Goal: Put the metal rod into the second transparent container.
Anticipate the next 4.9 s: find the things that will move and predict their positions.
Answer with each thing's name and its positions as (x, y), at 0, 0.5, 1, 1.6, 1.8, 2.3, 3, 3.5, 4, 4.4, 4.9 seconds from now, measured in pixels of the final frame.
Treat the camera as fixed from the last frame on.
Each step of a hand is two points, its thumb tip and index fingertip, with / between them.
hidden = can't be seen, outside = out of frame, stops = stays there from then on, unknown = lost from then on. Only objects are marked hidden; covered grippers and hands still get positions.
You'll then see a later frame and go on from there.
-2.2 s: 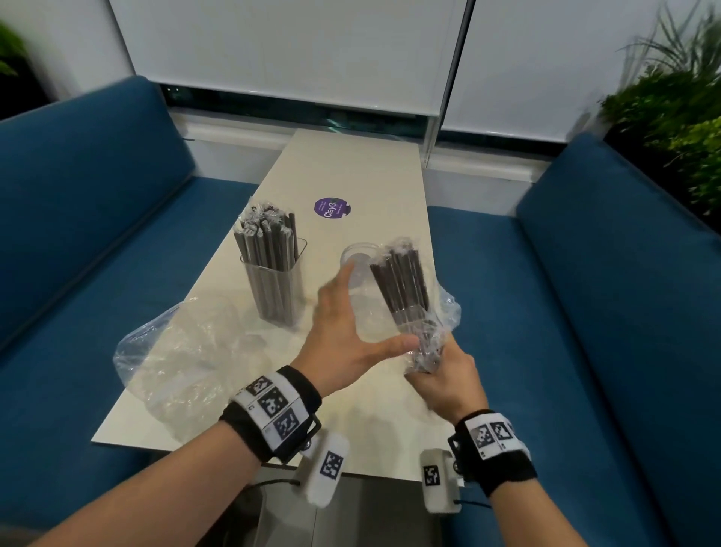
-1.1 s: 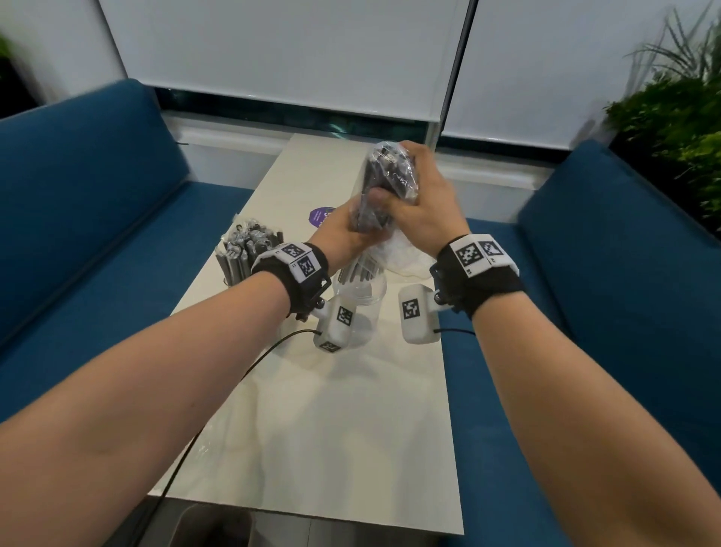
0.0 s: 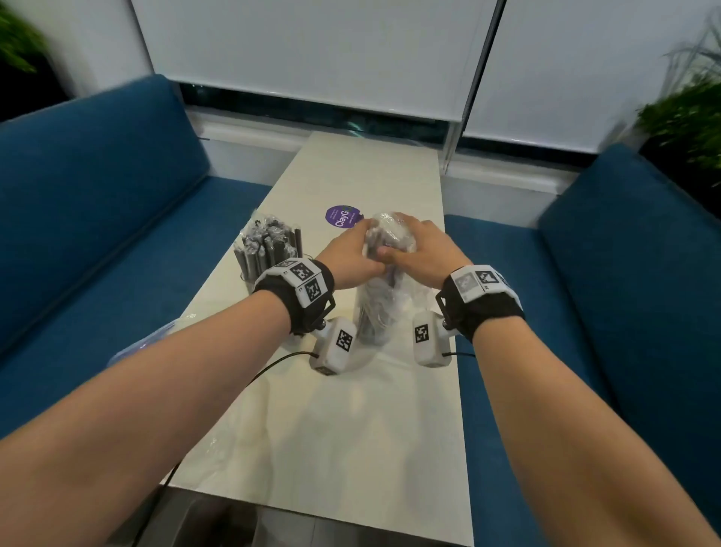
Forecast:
clear plastic bag: (386, 265) (388, 273) (390, 261) (387, 239) (381, 204) (360, 163) (292, 196) (286, 401) (371, 421) (354, 403) (367, 414)
single metal rod: hidden (347, 341) (347, 341) (347, 341) (347, 341) (347, 341) (347, 341) (354, 386) (474, 327) (401, 258) hidden
left hand: (384, 266)/(380, 223) (388, 258)/(383, 224) (386, 242)/(379, 210) (367, 199)/(371, 190) (351, 171)/(356, 164) (299, 119)/(303, 112) (215, 204)/(218, 187) (229, 406)/(218, 399) (373, 432)/(377, 410) (368, 437)/(398, 409) (354, 299)/(350, 262)
right hand: (381, 251)/(393, 214) (404, 243)/(400, 238) (397, 220)/(402, 216) (387, 206)/(390, 182) (383, 207)/(408, 162) (434, 273)/(437, 245) (442, 313)/(430, 304) (357, 413)/(357, 404) (469, 332)/(472, 328) (402, 258)/(401, 254) (408, 253)/(410, 234)

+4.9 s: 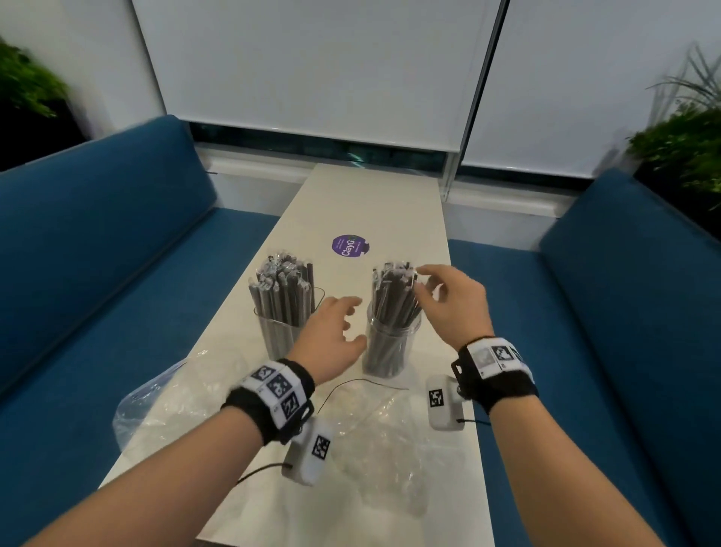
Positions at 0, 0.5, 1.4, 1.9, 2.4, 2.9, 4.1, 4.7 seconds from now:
bundle of wrapped metal rods: (283, 305) (283, 305) (283, 305) (283, 305) (283, 305) (283, 305) (291, 313) (294, 314)
left hand: (368, 333)/(362, 296) (400, 316)/(398, 281) (391, 299)/(396, 278) (395, 310)/(386, 278) (396, 325)/(361, 256) (235, 289)/(225, 237) (287, 306)/(293, 278) (285, 296)/(285, 282)
right hand: (420, 286)/(421, 266) (400, 315)/(403, 262) (392, 311)/(392, 285) (404, 304)/(407, 303) (411, 327)/(422, 280) (293, 338)/(322, 278) (286, 314)/(306, 271) (303, 293)/(325, 266)

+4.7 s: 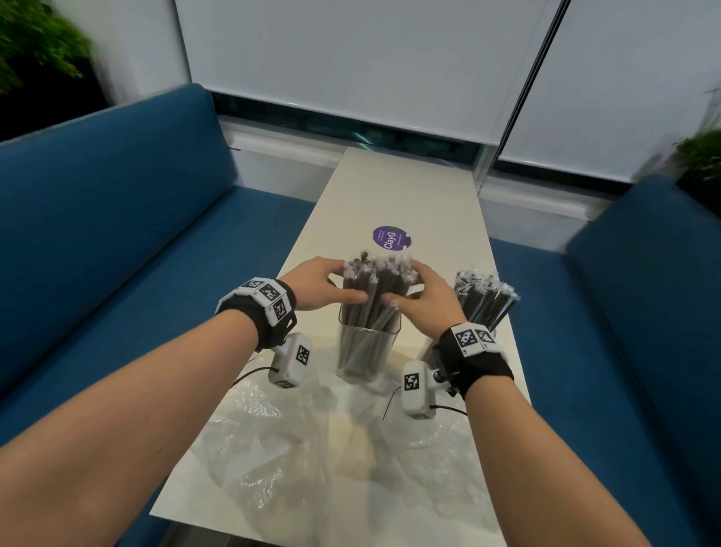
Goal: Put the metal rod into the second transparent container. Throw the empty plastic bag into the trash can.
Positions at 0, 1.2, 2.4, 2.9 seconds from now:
clear plastic bag: (434, 457) (434, 457) (377, 418) (320, 434)
clear plastic zip bag: (265, 451) (265, 451) (334, 474) (311, 490)
left hand: (367, 295)/(360, 279) (371, 309)/(365, 257) (314, 475)/(339, 407) (313, 459)/(312, 442)
right hand: (384, 293)/(402, 265) (378, 311)/(396, 275) (394, 477)/(409, 442) outside

